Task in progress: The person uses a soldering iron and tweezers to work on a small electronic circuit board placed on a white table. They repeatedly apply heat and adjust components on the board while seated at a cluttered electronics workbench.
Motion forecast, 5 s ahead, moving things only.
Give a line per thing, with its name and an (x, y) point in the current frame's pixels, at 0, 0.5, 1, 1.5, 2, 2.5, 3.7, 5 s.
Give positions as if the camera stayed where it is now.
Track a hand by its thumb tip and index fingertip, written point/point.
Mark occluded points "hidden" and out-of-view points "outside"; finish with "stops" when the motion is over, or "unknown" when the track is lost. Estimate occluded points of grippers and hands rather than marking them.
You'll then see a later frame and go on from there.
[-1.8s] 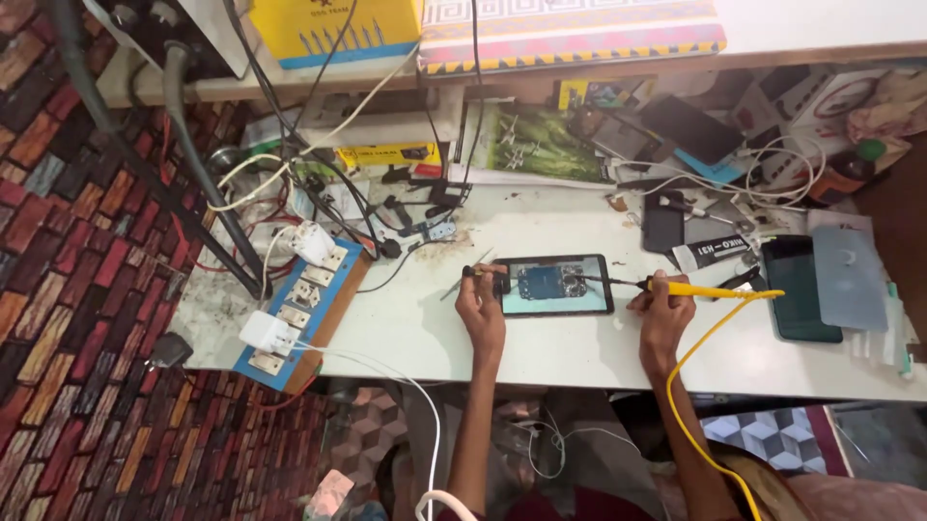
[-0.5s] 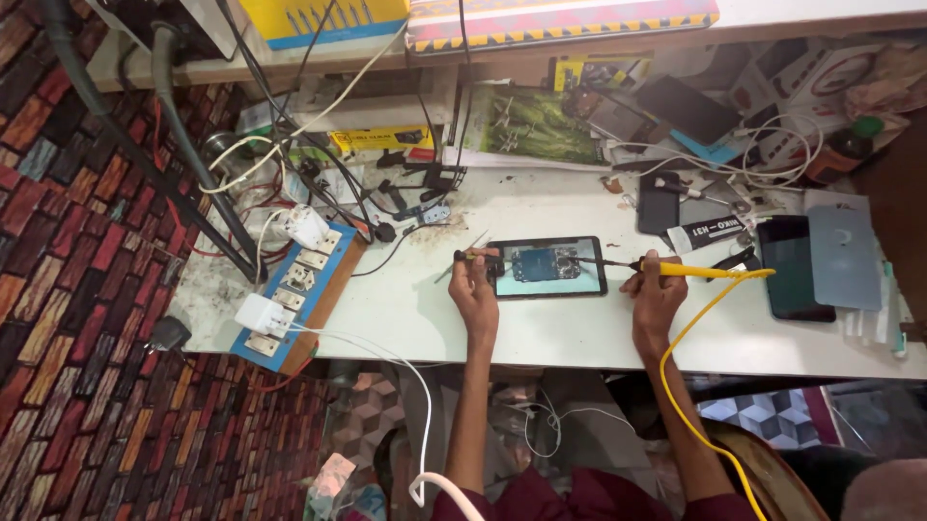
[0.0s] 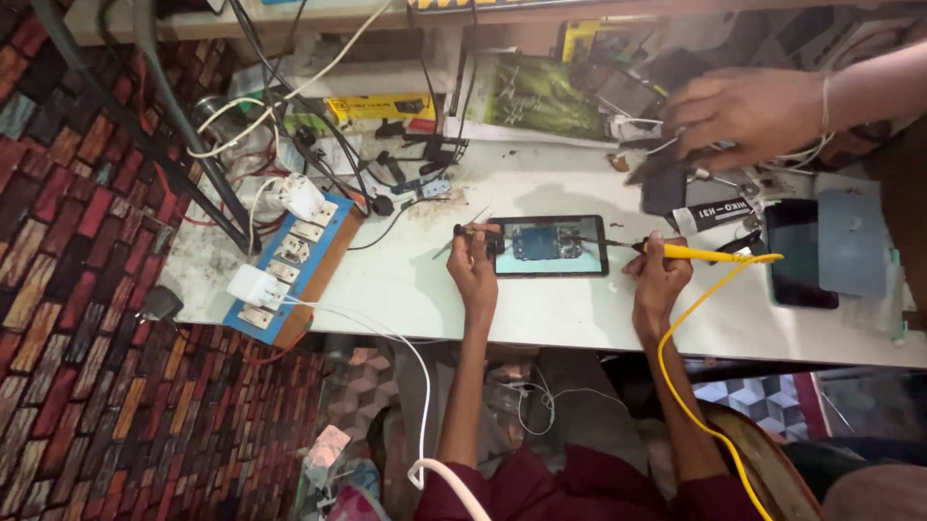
yellow soldering iron: (681, 252) (716, 218) (735, 214) (768, 232) (776, 257) (777, 271) (807, 240) (813, 224)
small black and yellow screwdriver: (472, 232) (508, 201) (517, 197) (511, 207) (504, 221) (493, 236) hidden (645, 188)
blue circuit board with silver shield frames: hidden (652, 165) (652, 165) (652, 165) (652, 165) hidden hidden (709, 158)
left hand: (478, 230)/(489, 229) (516, 199)/(524, 200) (524, 195)/(532, 196) (512, 202)/(518, 199) (495, 217)/(503, 211) (470, 236)/(474, 224) (675, 129)/(675, 108) (694, 156)/(685, 169)
right hand: (657, 235)/(645, 249) (693, 199)/(686, 214) (711, 195)/(703, 212) (741, 207)/(734, 225) (752, 234)/(748, 245) (760, 247)/(750, 266) (784, 217)/(771, 235) (795, 202)/(784, 216)

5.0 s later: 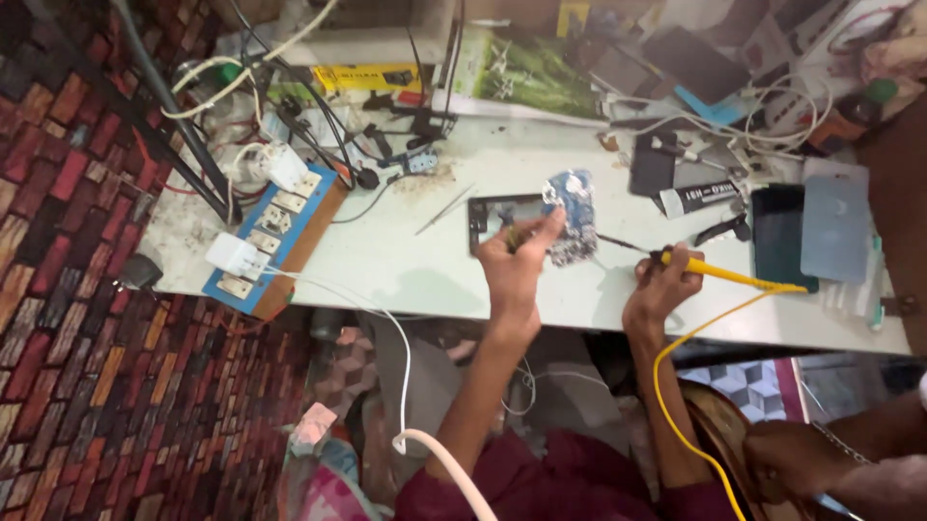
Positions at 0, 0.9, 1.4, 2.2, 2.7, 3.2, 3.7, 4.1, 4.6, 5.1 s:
yellow soldering iron: (698, 266) (691, 270) (684, 265) (677, 274) (668, 269) (638, 259) (629, 262) (626, 265) stops
small black and yellow screwdriver: (519, 239) (522, 267) (530, 274) (479, 276) (491, 230) (483, 207) (437, 217) (443, 228) (434, 232) (432, 231)
blue circuit board with silver shield frames: (571, 217) (555, 218) (547, 215) (497, 242) (513, 245) (497, 240) stops
left hand: (558, 214)/(555, 223) (529, 221)/(528, 243) (533, 229)/(539, 239) (500, 265)/(492, 253) (518, 264)/(485, 195) (505, 209)/(489, 199) (434, 212)/(454, 204) (441, 219)/(447, 202) (440, 225)/(414, 198) (441, 223)/(408, 203)
right hand: (685, 245)/(675, 257) (678, 248)/(666, 259) (672, 244)/(662, 255) (666, 250)/(654, 263) (654, 249)/(645, 263) (615, 243)/(609, 256) (606, 247)/(604, 257) (602, 249)/(600, 263) stops

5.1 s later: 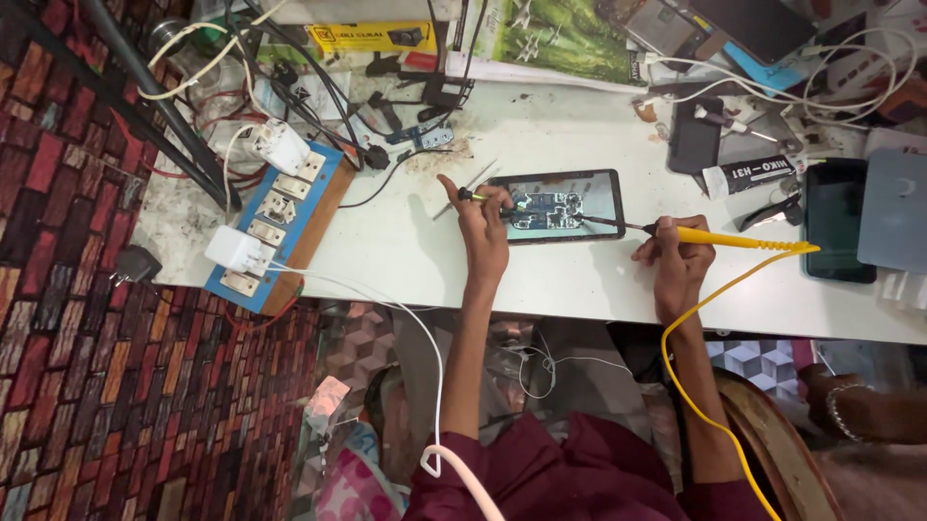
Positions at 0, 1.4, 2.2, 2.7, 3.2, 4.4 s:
yellow soldering iron: (694, 236) (715, 231) (704, 222) (699, 228) (706, 208) (708, 213)
small black and yellow screwdriver: (485, 198) (482, 202) (500, 193) stops
left hand: (498, 190)/(456, 168) (488, 195)/(452, 166) (502, 185)/(482, 154) (513, 188)/(485, 158) (513, 187)/(475, 155) (520, 185)/(483, 152)
right hand: (669, 218)/(665, 232) (691, 210)/(689, 217) (680, 206)/(682, 215) (670, 211)/(675, 223) (678, 190)/(676, 202) (683, 195)/(686, 209)

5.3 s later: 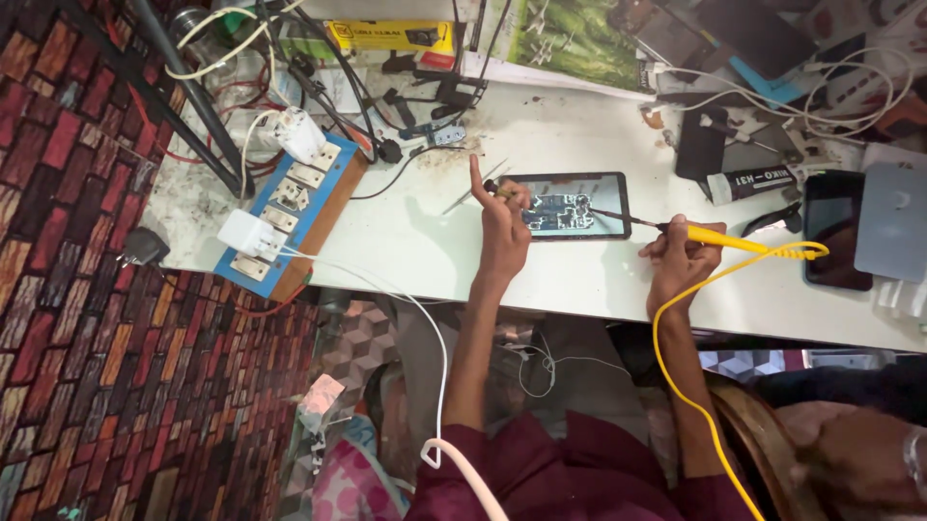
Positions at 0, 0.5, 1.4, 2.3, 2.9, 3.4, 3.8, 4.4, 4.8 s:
yellow soldering iron: (704, 234) (701, 235) (703, 237) (702, 234) (704, 235) (705, 236) (706, 237) (722, 239) (719, 235)
left hand: (515, 193)/(472, 159) (515, 200)/(473, 171) (523, 194)/(492, 158) (514, 186)/(472, 161) (520, 192)/(480, 166) (524, 199)/(486, 167) (522, 203)/(484, 169) (523, 207)/(491, 169) (527, 202)/(496, 168)
right hand: (679, 217)/(683, 230) (676, 218)/(681, 231) (677, 219)/(681, 233) (675, 216)/(680, 230) (679, 216)/(682, 230) (680, 217)/(681, 231) (681, 220)/(684, 230) (701, 217)/(694, 227) (699, 216)/(694, 226)

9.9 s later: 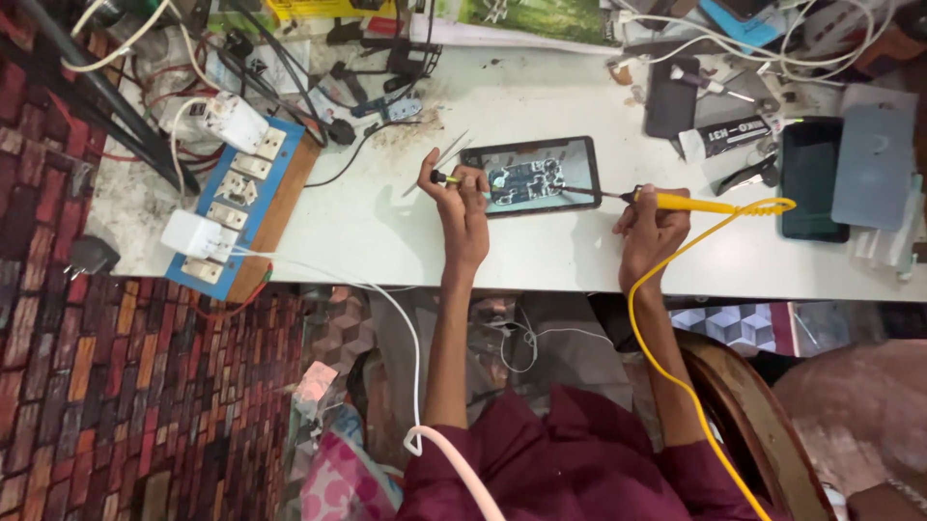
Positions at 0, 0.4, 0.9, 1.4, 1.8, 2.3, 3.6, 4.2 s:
yellow soldering iron: (671, 201) (677, 204) (671, 201) (672, 201) (683, 205) (710, 218) (763, 219) (699, 219)
small black and yellow screwdriver: (455, 181) (454, 181) (451, 180) (458, 181) (490, 198) (629, 287) (559, 321) (616, 347)
left hand: (467, 176)/(445, 151) (467, 176)/(445, 154) (465, 175)/(444, 153) (471, 178)/(453, 153) (508, 196)/(505, 175) (673, 296)/(678, 280) (599, 294)/(592, 291) (693, 334)/(697, 334)
right hand: (650, 187)/(644, 200) (656, 187)/(650, 201) (651, 184)/(648, 199) (653, 186)/(648, 198) (656, 191)/(660, 191) (684, 172)/(716, 178) (810, 184)/(785, 212) (683, 178)/(703, 164)

